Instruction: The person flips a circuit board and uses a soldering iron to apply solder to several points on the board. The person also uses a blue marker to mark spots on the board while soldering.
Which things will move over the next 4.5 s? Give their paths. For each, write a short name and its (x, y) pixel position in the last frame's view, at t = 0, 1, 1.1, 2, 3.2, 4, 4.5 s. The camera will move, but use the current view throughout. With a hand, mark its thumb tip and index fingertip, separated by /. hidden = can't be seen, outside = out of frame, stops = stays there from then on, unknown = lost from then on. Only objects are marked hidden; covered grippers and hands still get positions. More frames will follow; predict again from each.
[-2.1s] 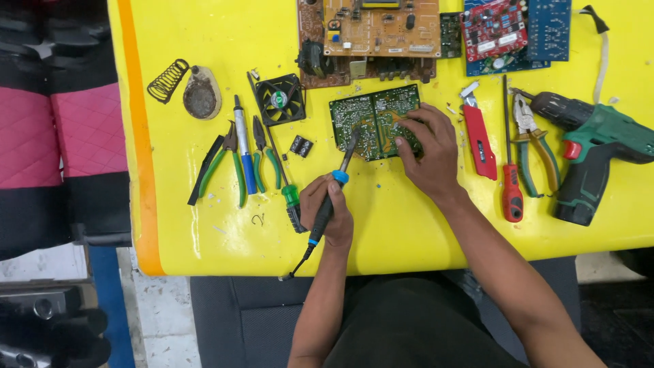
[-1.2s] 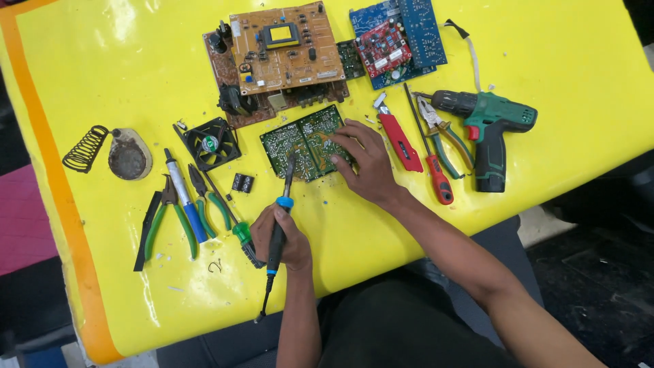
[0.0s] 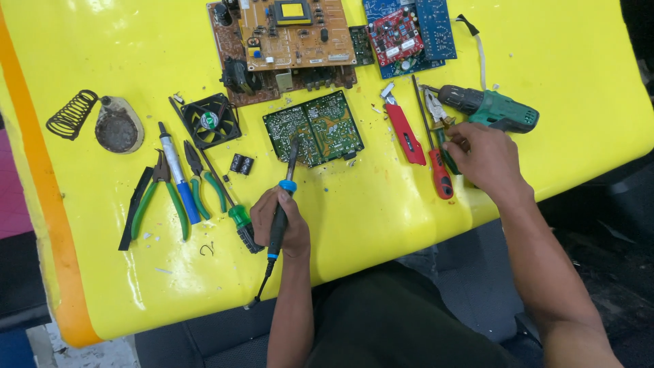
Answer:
blue and silver marker-like desoldering pump: (179, 175) (179, 175) (179, 175) (180, 202) (398, 146) (390, 151) (391, 148)
right hand: (449, 145)/(449, 135) (367, 134)/(367, 128) (300, 146)/(293, 144) (173, 182)/(167, 187) (360, 137)/(357, 129) (353, 136)/(351, 132) (353, 132)/(352, 129)

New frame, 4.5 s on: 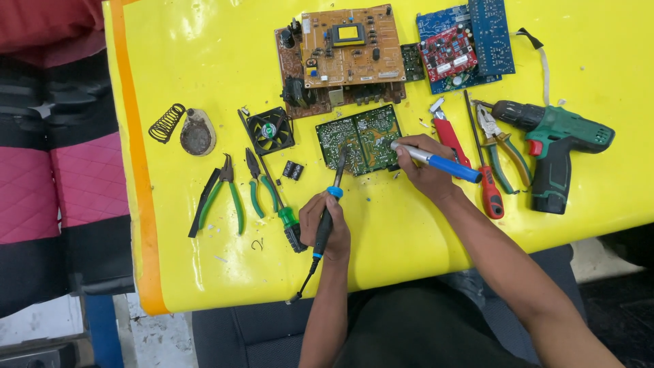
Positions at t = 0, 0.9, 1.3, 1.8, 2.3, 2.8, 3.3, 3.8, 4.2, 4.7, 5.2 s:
blue and silver marker-like desoldering pump: (436, 162) (431, 167) (430, 168) (431, 168) (430, 169) (429, 169) (432, 168) (435, 168) (433, 162) (411, 142) (418, 181)
right hand: (398, 145)/(397, 141) (394, 149)/(395, 143) (395, 151)/(396, 144) (394, 150)/(395, 144) (396, 149)/(395, 143) (395, 150)/(396, 143) (397, 148)/(396, 143) (397, 151)/(397, 148) (394, 148)/(395, 146) (382, 139)/(389, 144) (385, 162)/(381, 151)

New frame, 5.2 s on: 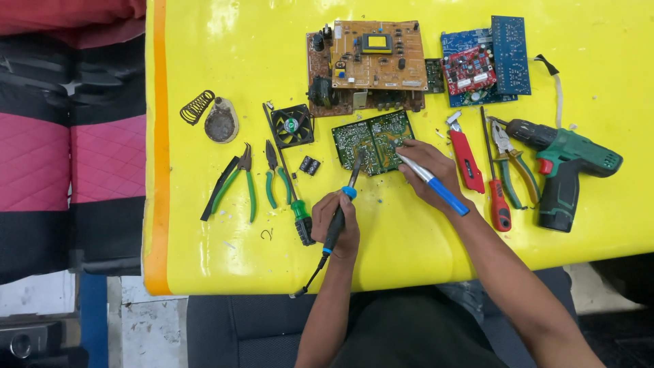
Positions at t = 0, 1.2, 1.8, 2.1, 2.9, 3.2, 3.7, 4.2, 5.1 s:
black and blue soldering iron: (340, 213) (337, 218) (337, 216) (339, 216) (339, 217) (339, 216) (339, 214) (333, 216) (330, 199)
blue and silver marker-like desoldering pump: (432, 183) (447, 168) (451, 163) (446, 168) (450, 165) (454, 150) (447, 158) (454, 145) (440, 131)
left hand: (345, 197)/(343, 197) (340, 201)/(338, 199) (340, 198)/(338, 197) (342, 199)/(340, 198) (340, 201)/(340, 200) (341, 199)/(340, 199) (342, 199)/(340, 198) (334, 198)/(334, 198) (331, 180)/(331, 181)
right hand: (401, 163)/(398, 153) (411, 148)/(411, 144) (415, 147)/(413, 144) (412, 148)/(410, 144) (412, 147)/(411, 146) (414, 142)/(411, 147) (414, 142)/(412, 146) (413, 136)/(410, 141) (405, 120)/(399, 124)

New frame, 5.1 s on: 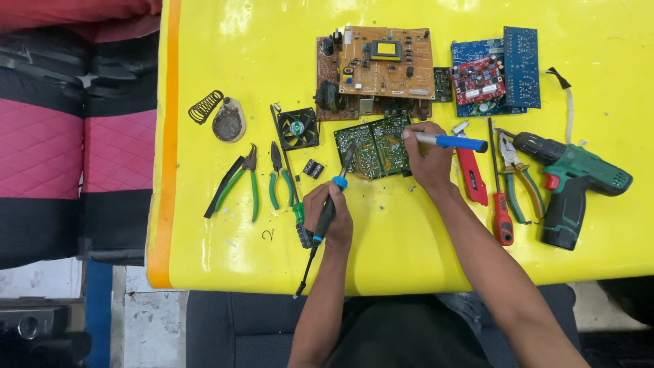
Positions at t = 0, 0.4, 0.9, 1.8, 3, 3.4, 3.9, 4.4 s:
blue and silver marker-like desoldering pump: (445, 141) (440, 150) (438, 152) (436, 153) (440, 151) (441, 150) (437, 152) (435, 156)

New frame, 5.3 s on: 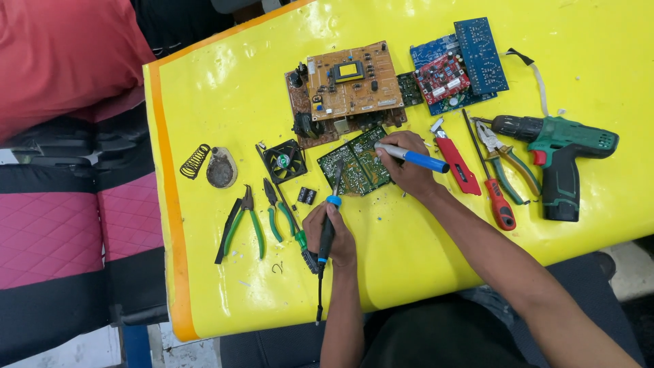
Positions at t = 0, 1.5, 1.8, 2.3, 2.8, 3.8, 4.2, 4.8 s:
black and blue soldering iron: (329, 222) (332, 221) (332, 222) (316, 213) (313, 206) (320, 201) stops
left hand: (330, 206)/(328, 205) (332, 206)/(331, 204) (334, 205)/(333, 205) (313, 194)/(318, 196) (310, 188)/(318, 194) (317, 185)/(324, 189) stops

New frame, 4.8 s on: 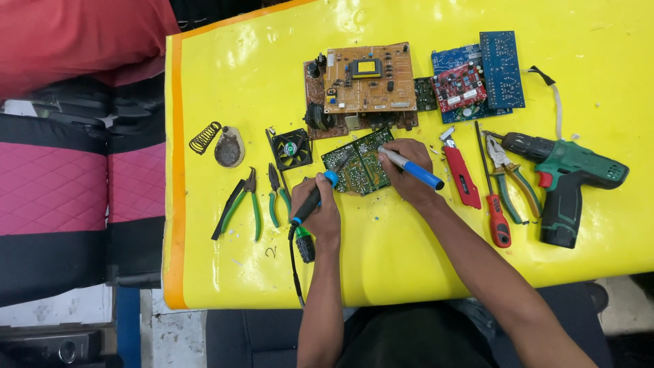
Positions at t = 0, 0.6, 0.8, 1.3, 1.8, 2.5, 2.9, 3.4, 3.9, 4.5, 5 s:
black and blue soldering iron: (318, 194) (319, 199) (320, 204) (322, 208) stops
blue and silver marker-like desoldering pump: (411, 168) (414, 168) (415, 168) (414, 170) (416, 171) (423, 163) stops
left hand: (317, 177)/(323, 183) (319, 181)/(325, 186) (320, 186)/(325, 191) (322, 191)/(325, 193) (320, 192)/(324, 192) (322, 192)/(326, 194) stops

